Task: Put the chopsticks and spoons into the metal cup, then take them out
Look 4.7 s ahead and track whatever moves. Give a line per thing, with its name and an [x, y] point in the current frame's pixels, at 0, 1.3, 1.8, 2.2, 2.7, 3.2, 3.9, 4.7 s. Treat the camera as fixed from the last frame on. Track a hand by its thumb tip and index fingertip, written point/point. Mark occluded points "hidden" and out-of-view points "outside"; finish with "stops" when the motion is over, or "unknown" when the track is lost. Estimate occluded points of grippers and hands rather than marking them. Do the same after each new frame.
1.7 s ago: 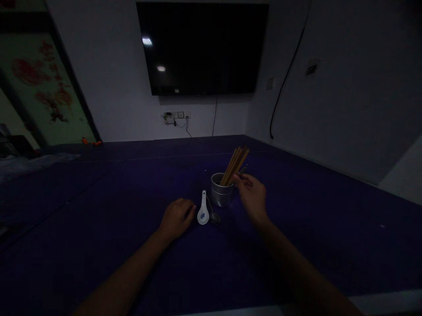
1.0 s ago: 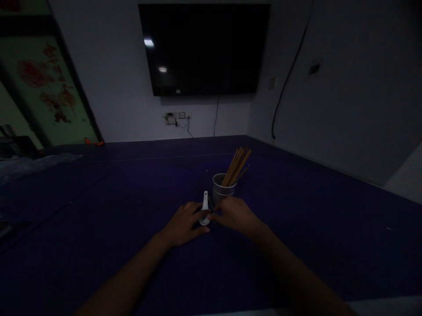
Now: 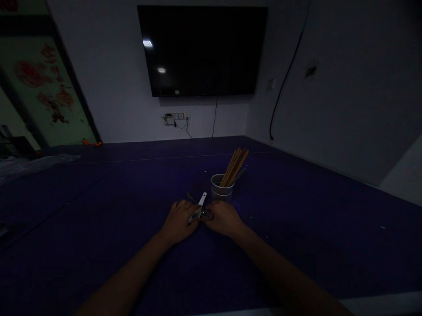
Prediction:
white ceramic spoon: [200, 206] [188, 192] [203, 196] [226, 180] [225, 185] stops
left hand: [199, 219]/[203, 210] [178, 199]/[185, 190] [188, 203]/[195, 192] [188, 204]/[194, 194] [192, 207]/[196, 203] [193, 208]/[197, 203] [196, 211]/[198, 208] [202, 220]/[201, 216]
right hand: [203, 218]/[207, 218] [201, 203]/[202, 198] [212, 195]/[205, 194] [232, 182]/[226, 180] [227, 184]/[222, 183] [225, 184]/[222, 187] [225, 185]/[224, 186] [220, 188]/[218, 181]

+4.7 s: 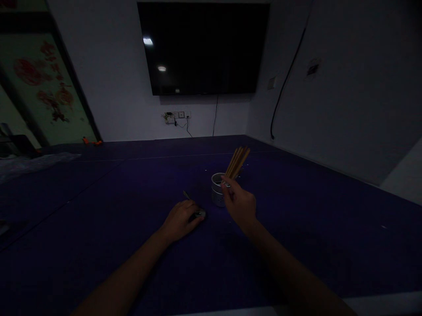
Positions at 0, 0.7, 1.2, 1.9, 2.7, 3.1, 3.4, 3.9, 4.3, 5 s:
metal spoon: [194, 205] [194, 205] [195, 203] [196, 202] [182, 188] [188, 193] [199, 198] [219, 180] [226, 178] [227, 177]
left hand: [202, 219]/[201, 215] [202, 219]/[200, 217] [201, 218]/[199, 216] [198, 211]/[201, 200] [189, 199]/[187, 187] [185, 201]/[192, 199] [187, 206]/[198, 204] [189, 204]/[197, 194] [192, 206]/[199, 193] [194, 207]/[200, 194]
right hand: [221, 187]/[219, 180] [206, 211]/[208, 214] [206, 214]/[211, 218] [207, 217]/[210, 218] [205, 203]/[206, 204] [204, 201]/[203, 193] [204, 202]/[199, 193] [231, 188]/[224, 185] [231, 182]/[226, 178] [230, 180]/[224, 183]

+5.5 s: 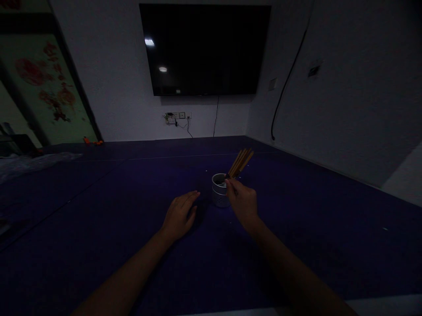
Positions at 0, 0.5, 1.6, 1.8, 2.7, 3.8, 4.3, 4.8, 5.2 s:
white ceramic spoon: [227, 183] [227, 183] [227, 183] [227, 183] [227, 183] [248, 174] [266, 175] stops
metal cup: [221, 190] [221, 190] [221, 190] [221, 190] [221, 190] [247, 181] [265, 181] [265, 183] [265, 185]
bundle of wooden chopsticks: [239, 164] [239, 164] [239, 164] [239, 164] [239, 164] [270, 162] [289, 164] stops
right hand: [227, 182]/[223, 183] [227, 180]/[224, 178] [231, 178]/[228, 173] [230, 179]/[231, 172] [234, 195]/[233, 181] [236, 183]/[253, 175] [254, 183]/[273, 177] unknown

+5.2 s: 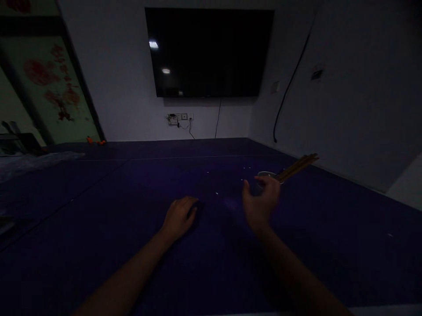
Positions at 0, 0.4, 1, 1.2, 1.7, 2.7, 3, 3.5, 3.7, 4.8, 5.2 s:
white ceramic spoon: [267, 178] [267, 178] [267, 178] [267, 178] [267, 178] [267, 178] [267, 178] [267, 178] [267, 178] [259, 176] [257, 176]
metal cup: [268, 178] [268, 178] [268, 178] [268, 178] [268, 178] [268, 178] [268, 178] [268, 178] [268, 178] [263, 184] [262, 185]
bundle of wooden chopsticks: [296, 168] [296, 168] [296, 168] [296, 168] [296, 168] [296, 168] [296, 168] [296, 168] [296, 168] [290, 168] [288, 168]
left hand: [194, 209]/[199, 202] [197, 211]/[201, 205] [194, 213]/[199, 215] stops
right hand: [249, 181]/[255, 179] [204, 213]/[199, 210] [203, 219]/[197, 217] stops

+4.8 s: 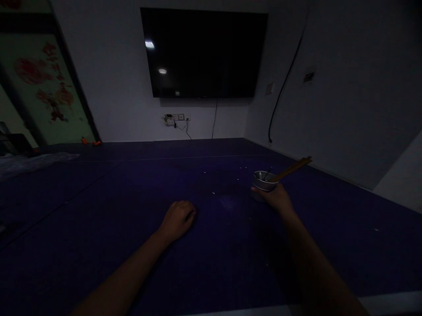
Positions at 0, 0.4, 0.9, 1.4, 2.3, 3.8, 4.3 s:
white ceramic spoon: [256, 175] [254, 175] [202, 191] [199, 191] [200, 193] [216, 184] [216, 184]
metal cup: [260, 184] [259, 184] [206, 195] [201, 196] [199, 197] [206, 200] [206, 198]
bundle of wooden chopsticks: [285, 167] [283, 167] [224, 174] [219, 175] [217, 176] [203, 169] [202, 169]
left hand: [193, 213]/[196, 215] [194, 212]/[196, 214] [201, 213]/[195, 193] [198, 210]/[195, 194] [200, 212]/[188, 185] [199, 169]/[196, 170] [207, 176]/[208, 176]

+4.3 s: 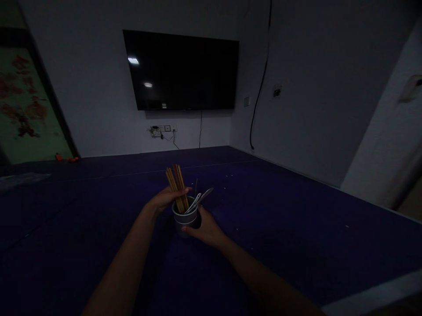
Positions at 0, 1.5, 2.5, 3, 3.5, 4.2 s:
bundle of wooden chopsticks: [178, 188] [177, 183] [80, 162] [91, 228] [95, 232] [99, 237]
left hand: [189, 191]/[191, 190] [186, 178]/[188, 183] [94, 158]/[101, 161] [115, 203]/[115, 203] unknown

